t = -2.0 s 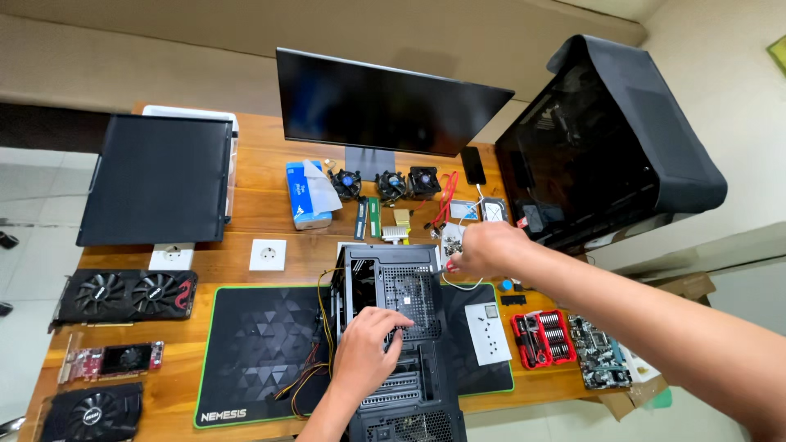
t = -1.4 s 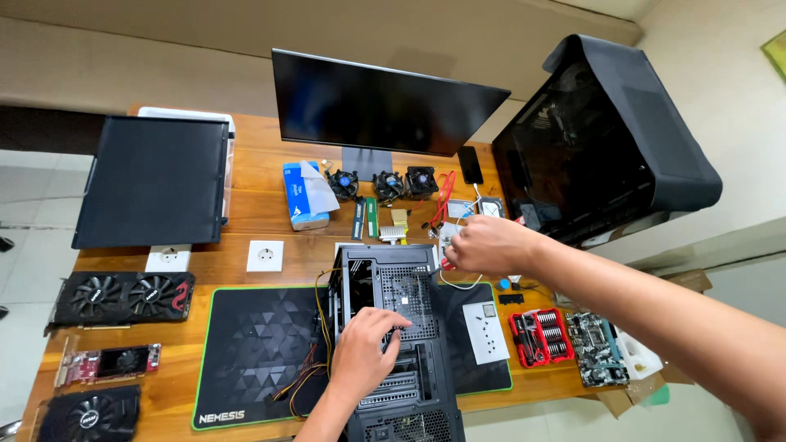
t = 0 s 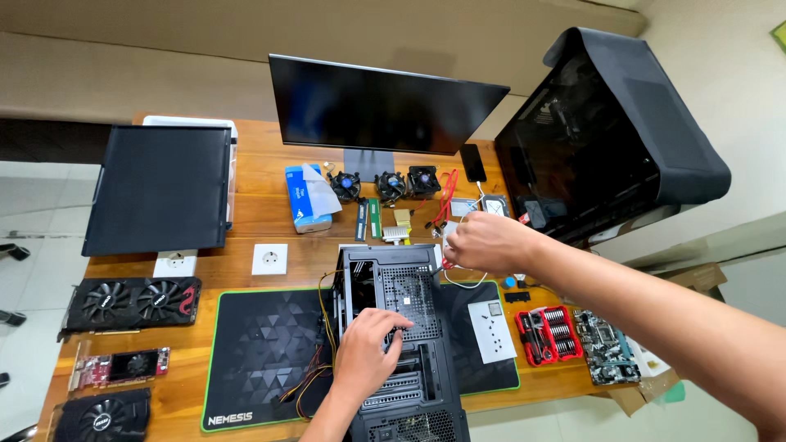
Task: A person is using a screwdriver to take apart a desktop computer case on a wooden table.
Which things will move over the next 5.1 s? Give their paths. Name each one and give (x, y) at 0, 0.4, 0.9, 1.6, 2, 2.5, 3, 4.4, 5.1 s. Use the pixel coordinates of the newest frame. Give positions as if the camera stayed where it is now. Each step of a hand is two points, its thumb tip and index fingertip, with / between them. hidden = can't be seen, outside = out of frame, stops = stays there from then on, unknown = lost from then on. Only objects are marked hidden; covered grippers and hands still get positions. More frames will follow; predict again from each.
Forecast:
right hand: (459, 250)/(463, 249) (444, 256)/(474, 263) (455, 259)/(469, 262) (444, 259)/(470, 255) (453, 266)/(462, 261) (475, 264)/(447, 258) (454, 260)/(461, 259) (463, 273)/(447, 271) (470, 258)/(458, 258)

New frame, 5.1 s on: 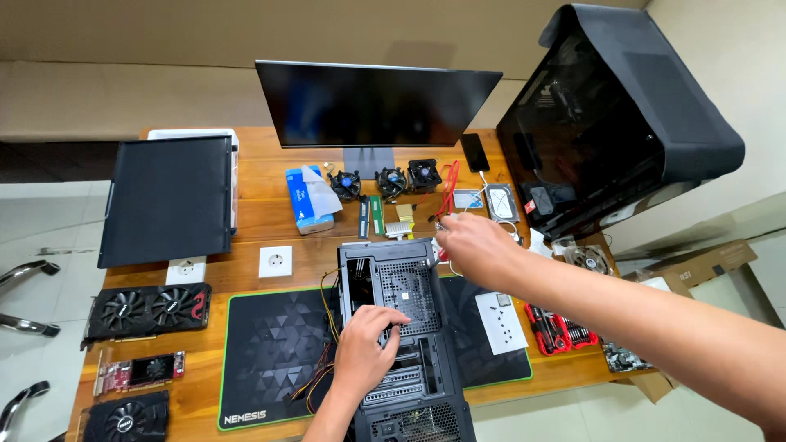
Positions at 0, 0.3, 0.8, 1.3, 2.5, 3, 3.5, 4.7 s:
left hand: (396, 327)/(407, 324) (395, 328)/(407, 325) (397, 327)/(408, 324) (406, 313)/(414, 307) (449, 266)/(458, 258) (454, 265)/(446, 248) (452, 266)/(448, 253) (455, 263)/(447, 255)
right hand: (464, 250)/(452, 251) (446, 264)/(438, 265) (452, 249)/(460, 242) (469, 262)/(454, 265) (469, 256)/(463, 259) (443, 256)/(451, 249) (461, 259)/(450, 253) (449, 238)/(445, 229)

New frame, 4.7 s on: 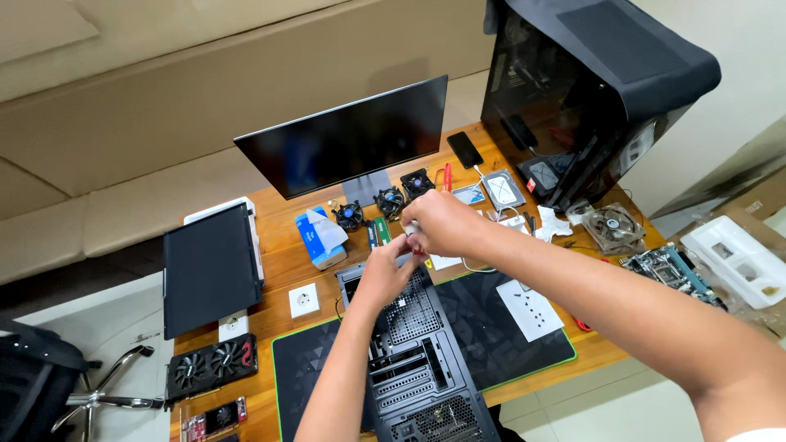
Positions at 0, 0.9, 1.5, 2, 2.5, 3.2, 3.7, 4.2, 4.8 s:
screwdriver with stars-and-stripes handle: (415, 242) (420, 252) (415, 250) (409, 250) (390, 246) (380, 255) (360, 294) (363, 302) (364, 305)
small screw: hidden hidden hidden hidden hidden (424, 272) (422, 271) (430, 261) (488, 299)
left hand: (428, 260)/(419, 256) (422, 266)/(421, 261) (425, 265)/(418, 256) (424, 266)/(411, 254) (413, 261)/(401, 252) (403, 261)/(387, 251) (385, 291)/(371, 287) (384, 299)/(375, 296) (385, 304)/(376, 298)
right hand: (413, 240)/(409, 232) (430, 250)/(409, 255) (426, 253)/(408, 248) (417, 254)/(410, 241) (443, 240)/(433, 236) (424, 276)/(427, 275) (421, 276)/(428, 271) (432, 262)/(433, 263) (517, 339)/(513, 342)

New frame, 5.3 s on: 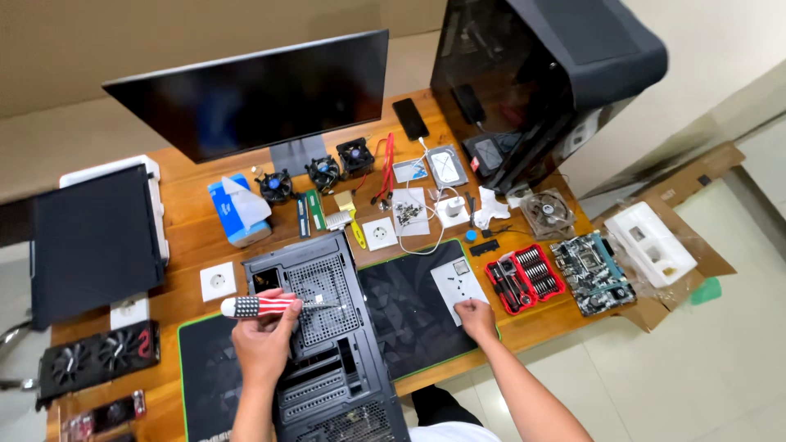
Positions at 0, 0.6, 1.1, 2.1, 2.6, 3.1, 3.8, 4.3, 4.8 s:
screwdriver with stars-and-stripes handle: (269, 306) (261, 310) (261, 308) (246, 297) (209, 286) (216, 274) (241, 257) (240, 261) (251, 254)
small screw: (456, 306) (449, 284) (448, 281) hidden hidden hidden hidden hidden hidden
left hand: (297, 302)/(285, 293) (293, 306)/(279, 296) (291, 306)/(276, 296) (260, 291)/(252, 277) (242, 279)/(221, 268) (246, 272)/(230, 271) (279, 266)/(260, 270) (264, 278)/(254, 277) (264, 282)/(258, 279)
right hand: (457, 306)/(458, 309) (452, 284)/(453, 287) (452, 280)/(452, 284) (382, 260)/(377, 254) (347, 290)/(344, 282) (349, 304)/(343, 298) (223, 266)/(218, 222) (230, 267)/(225, 256) (250, 264)/(261, 250)

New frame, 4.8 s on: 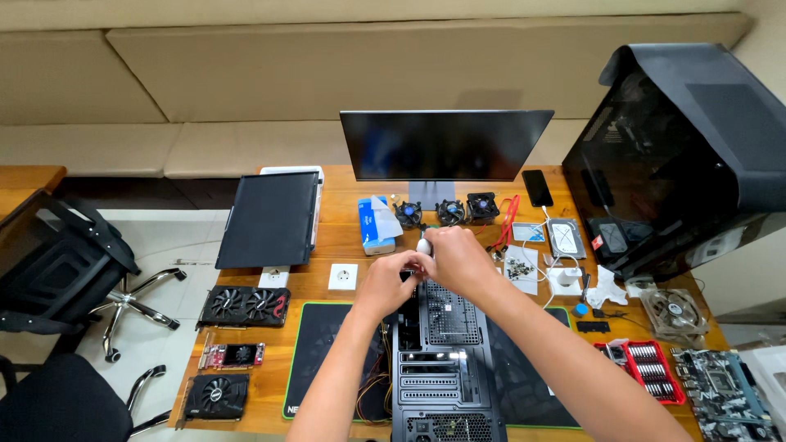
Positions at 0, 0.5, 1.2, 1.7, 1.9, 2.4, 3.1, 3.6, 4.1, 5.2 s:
screwdriver with stars-and-stripes handle: (422, 252) (425, 257) (428, 258) (426, 263) (425, 267) (422, 267) (423, 264) (422, 265) (422, 267) hidden
left hand: (425, 277)/(424, 272) (429, 273)/(430, 265) (431, 271)/(430, 260) (440, 268)/(422, 268) (434, 277)/(421, 270) (400, 296)/(412, 309) (408, 301)/(424, 303) (410, 303)/(427, 297) (412, 305)/(426, 290) (411, 312)/(423, 290)
right hand: (420, 259)/(428, 252) (430, 263)/(438, 257) (425, 264)/(437, 261) (434, 263)/(430, 258) (421, 275)/(433, 263) (421, 264)/(427, 259) (425, 266)/(433, 257) (425, 271)/(420, 259) (424, 270)/(428, 264) (425, 273)/(441, 261)

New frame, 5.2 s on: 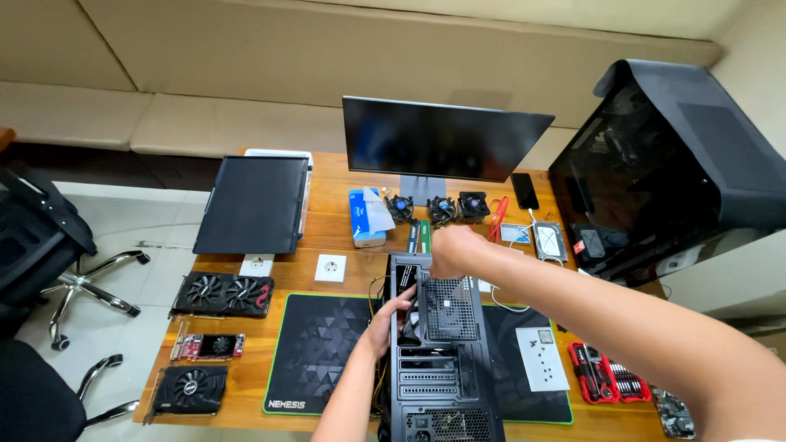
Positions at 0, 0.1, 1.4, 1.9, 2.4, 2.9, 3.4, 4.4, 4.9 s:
left hand: (406, 307)/(417, 285) (406, 308)/(416, 285) (427, 300)/(424, 288) stops
right hand: (425, 268)/(440, 257) (429, 274)/(444, 262) (431, 275)/(440, 269) (431, 273)/(440, 268) (444, 268)/(448, 273) (432, 278)/(449, 268) (447, 267)/(456, 279) (437, 272)/(448, 277) (440, 271)/(446, 265)

